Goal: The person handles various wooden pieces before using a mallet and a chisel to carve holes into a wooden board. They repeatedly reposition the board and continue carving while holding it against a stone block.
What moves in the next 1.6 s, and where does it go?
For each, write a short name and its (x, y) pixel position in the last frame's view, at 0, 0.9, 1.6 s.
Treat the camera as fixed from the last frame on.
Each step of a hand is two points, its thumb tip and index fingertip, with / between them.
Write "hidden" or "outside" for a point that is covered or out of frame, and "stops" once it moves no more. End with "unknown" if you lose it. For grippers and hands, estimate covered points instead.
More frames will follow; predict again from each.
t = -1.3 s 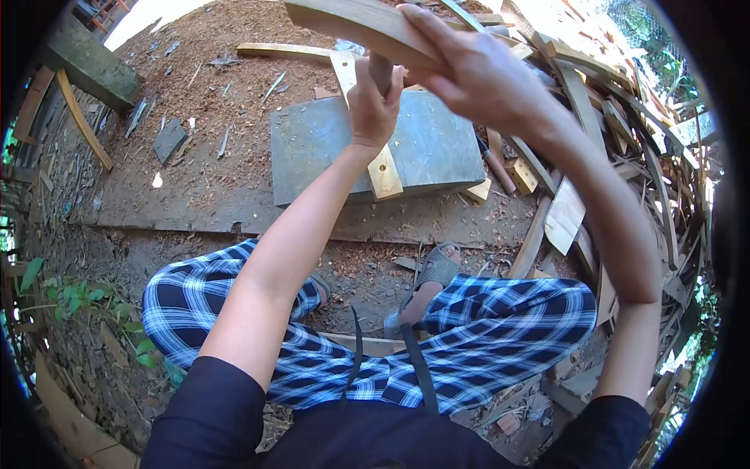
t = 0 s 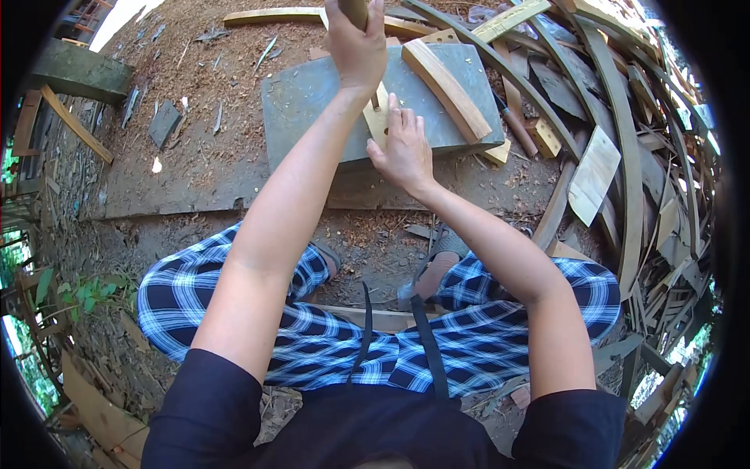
metal chisel: (362, 41) (267, 70) (277, 60)
pale wooden board with holes: (374, 100) (367, 83) (363, 82)
left hand: outside (245, 32)/(244, 48) (248, 11)/(240, 19)
right hand: (371, 144)/(396, 96) (321, 164)/(359, 127) (460, 115)/(463, 75)

